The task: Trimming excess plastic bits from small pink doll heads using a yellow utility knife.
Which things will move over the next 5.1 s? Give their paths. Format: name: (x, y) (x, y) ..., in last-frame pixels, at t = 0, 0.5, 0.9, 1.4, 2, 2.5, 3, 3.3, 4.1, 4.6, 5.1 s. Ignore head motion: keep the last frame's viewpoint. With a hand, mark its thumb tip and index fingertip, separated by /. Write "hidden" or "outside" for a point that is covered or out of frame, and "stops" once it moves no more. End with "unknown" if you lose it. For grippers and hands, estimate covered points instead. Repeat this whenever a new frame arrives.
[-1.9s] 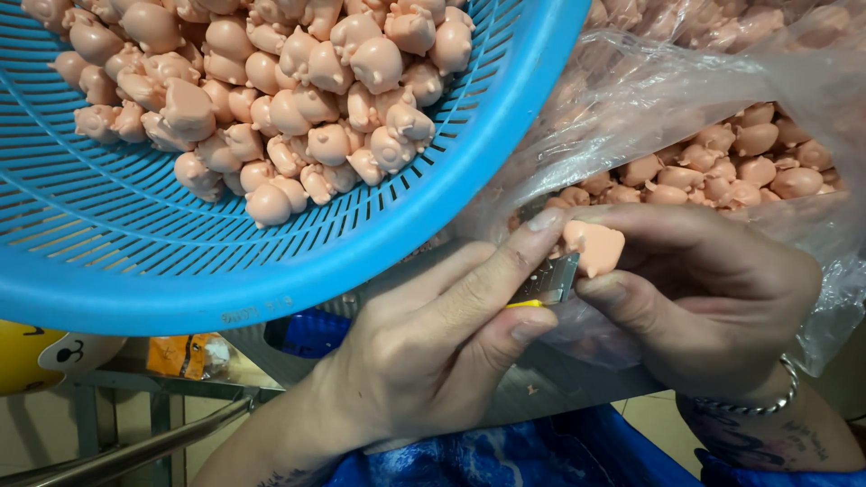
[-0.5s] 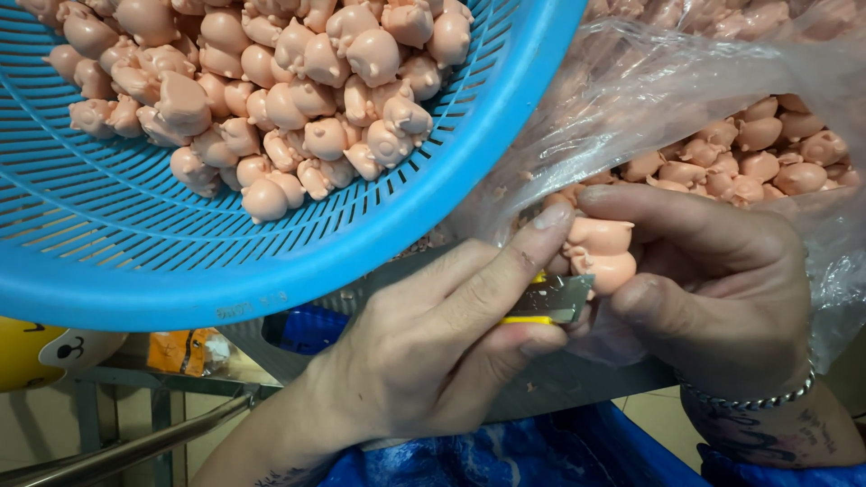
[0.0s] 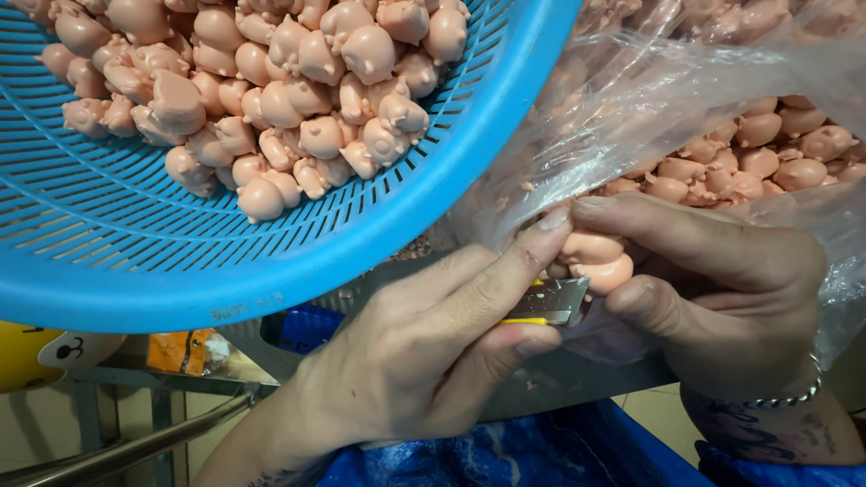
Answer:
yellow utility knife: (545, 300) (543, 295) (531, 307) (511, 313) (556, 342) (526, 324) (522, 301) (544, 306) (561, 304) (567, 305) (559, 313)
small pink doll head: (597, 261) (591, 265) (597, 243) (617, 195) hidden hidden hidden hidden hidden hidden hidden
small pink doll head: hidden hidden hidden hidden hidden hidden (606, 230) (600, 250) (605, 267) (605, 270) (605, 253)
left hand: (542, 339)/(557, 234) (539, 334)/(554, 231) (535, 345)/(555, 226) (524, 349)/(521, 225) (554, 367)/(563, 325) (526, 350)/(534, 308) (540, 332)/(546, 266) (556, 342)/(552, 230) (561, 341)/(572, 254) (562, 340)/(575, 258) (563, 352)/(559, 241)
right hand: (610, 301)/(603, 207) (595, 303)/(590, 216) (610, 280)/(587, 184) (632, 260)/(647, 149) (649, 305)/(628, 241) (630, 329)/(574, 242) (618, 296)/(611, 251) (603, 307)/(622, 182) (589, 311)/(612, 235) (591, 308)/(618, 239) (611, 291)/(613, 199)

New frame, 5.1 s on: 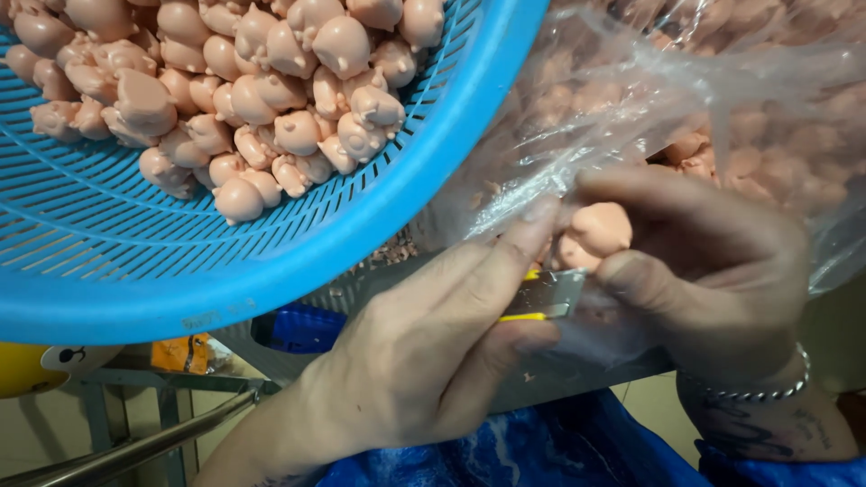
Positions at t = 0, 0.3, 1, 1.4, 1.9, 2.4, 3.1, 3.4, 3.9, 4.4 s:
small pink doll head: (595, 235) (598, 253) (596, 253) (594, 252) (593, 254) (588, 254) stops
left hand: (546, 337)/(541, 222) (550, 333)/(554, 230) (544, 330)/(557, 231) (547, 331)/(558, 232) (542, 339)/(562, 234) (547, 338)/(557, 233) (543, 341)/(556, 235) (543, 343)/(556, 238) (550, 337)/(559, 231) (541, 332)/(555, 229)
right hand: (602, 275)/(602, 180) (634, 271)/(597, 204) (633, 263)/(591, 200) (628, 261)/(587, 198) (624, 258)/(590, 197) (618, 260)/(577, 199) (620, 258)/(572, 198) (620, 253)/(571, 196) (621, 259)/(572, 198) (609, 268)/(577, 199)

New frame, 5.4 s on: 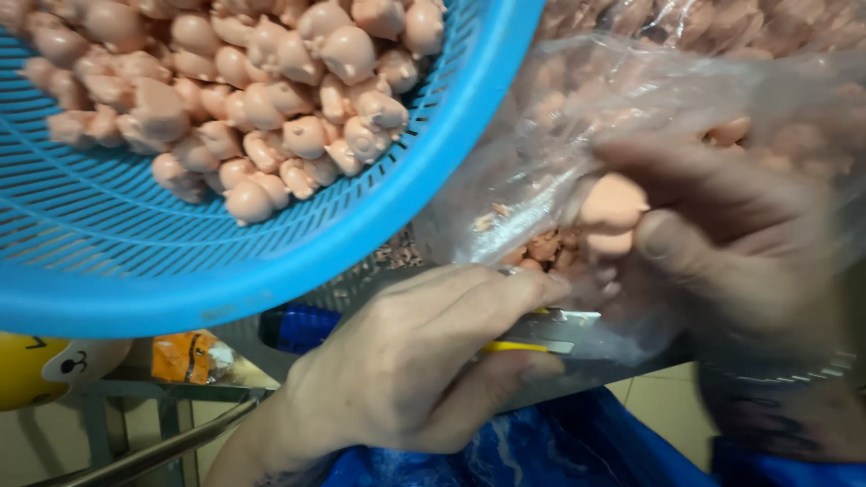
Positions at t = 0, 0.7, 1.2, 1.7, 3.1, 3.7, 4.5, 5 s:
yellow utility knife: (541, 333) (532, 336) (529, 309) (526, 290) (534, 287) (547, 290) stops
small pink doll head: hidden hidden (650, 234) (592, 250) (597, 241) (599, 249) (593, 252) (588, 257)
left hand: (534, 365)/(556, 286) (527, 361)/(527, 328) (539, 336)/(543, 270) (533, 322)/(535, 212) (550, 324)/(540, 208) (553, 322)/(554, 213) (546, 322)/(559, 217) (545, 327)/(550, 227)
right hand: (646, 235)/(613, 149) (623, 292)/(611, 223) (662, 289)/(639, 194) (599, 303)/(593, 219) (634, 266)/(608, 192) (639, 254)/(599, 200) (630, 257)/(589, 201) (619, 269)/(600, 205)

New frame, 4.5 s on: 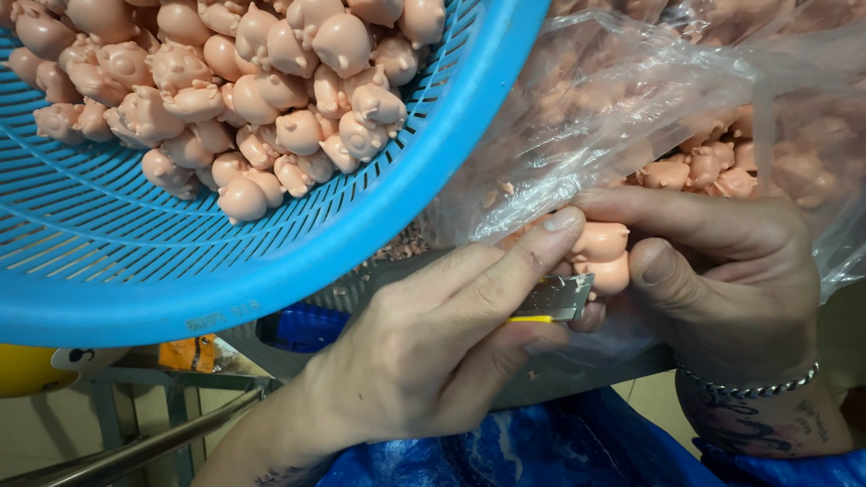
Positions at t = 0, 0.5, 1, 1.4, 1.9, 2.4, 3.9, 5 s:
yellow utility knife: (549, 299) (549, 296) (527, 316) (542, 348) (546, 340) (534, 301) (546, 302) (552, 300)
small pink doll head: (599, 256) (594, 261) (616, 227) (311, 53) hidden hidden hidden hidden
small pink doll head: hidden hidden hidden hidden hidden (596, 234) (609, 236) (603, 255)
left hand: (551, 332)/(567, 224) (549, 337)/(557, 233) (544, 356)/(547, 222) (533, 371)/(549, 327) (546, 365)/(562, 308) (559, 341)/(551, 221) (564, 336)/(567, 208) (557, 336)/(568, 225)
right hand: (638, 263)/(596, 202) (625, 274)/(608, 207) (656, 244)/(619, 174) (648, 251)/(626, 180) (581, 279)/(539, 228) (592, 285)/(604, 192) (656, 254)/(622, 189) (640, 256)/(602, 200)

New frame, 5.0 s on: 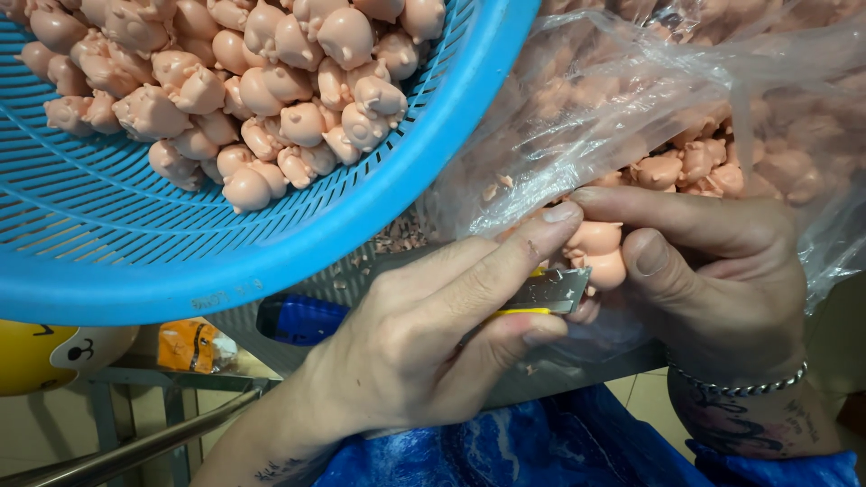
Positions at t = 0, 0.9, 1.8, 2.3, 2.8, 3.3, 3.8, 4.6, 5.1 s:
yellow utility knife: (544, 292) (526, 298) (519, 283) (526, 299) (550, 296) (556, 298) (560, 292) (554, 303) (554, 306)
small pink doll head: hidden hidden hidden (638, 222) (607, 243) (613, 260) (613, 274) (608, 253) (604, 257)
left hand: (549, 327)/(559, 219) (548, 335)/(559, 201) (540, 312)/(542, 242) (555, 332)/(550, 218) (559, 330)/(567, 225) (563, 332)/(577, 233) (555, 325)/(579, 238) (551, 336)/(567, 227) (550, 343)/(560, 232)
right hand: (631, 254)/(595, 200) (651, 254)/(596, 199) (607, 237)/(590, 176) (667, 272)/(658, 194) (608, 292)/(618, 207) (602, 302)/(634, 227) (592, 312)/(616, 239) (653, 272)/(602, 198) (640, 276)/(604, 200)

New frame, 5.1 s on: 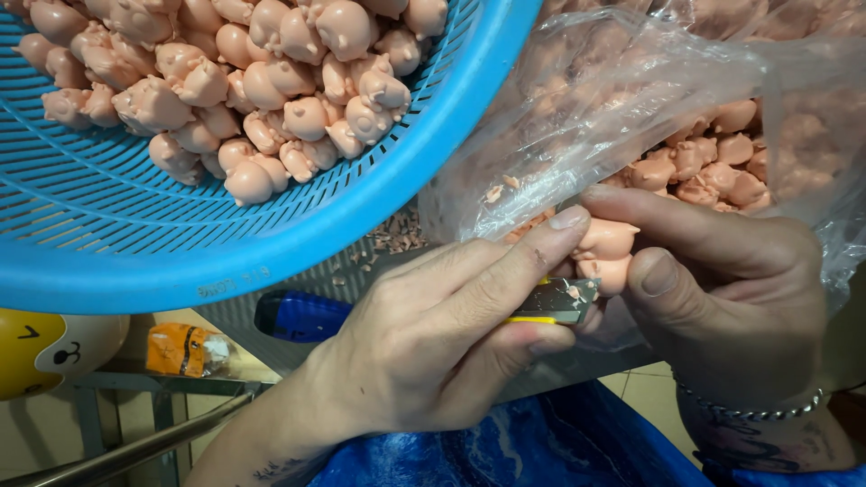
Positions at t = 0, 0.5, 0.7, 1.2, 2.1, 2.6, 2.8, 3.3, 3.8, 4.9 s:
yellow utility knife: (555, 302) (552, 298) (550, 299) (551, 299) (536, 312) (521, 307) (522, 302) (525, 285) (548, 290) (558, 304)
small pink doll head: (605, 254) (600, 257) (599, 257) (597, 259) (293, 17) (105, 131) stops
small pink doll head: hidden hidden hidden hidden hidden hidden hidden hidden (637, 236) (614, 274)
left hand: (551, 339)/(561, 228) (557, 334)/(558, 227) (556, 334)/(562, 226) (553, 335)/(564, 231) (558, 344)/(554, 273) (536, 336)/(543, 240) (544, 340)/(509, 308) (556, 311)/(563, 221) (573, 328)/(582, 207) (568, 335)/(572, 233)
right hand: (642, 274)/(605, 198) (638, 278)/(604, 203) (630, 276)/(608, 202) (613, 284)/(613, 210) (698, 240)/(672, 181) (662, 212)/(663, 175) (674, 200)/(704, 181) (620, 241)/(573, 185) (626, 280)/(630, 190) (584, 309)/(607, 224)

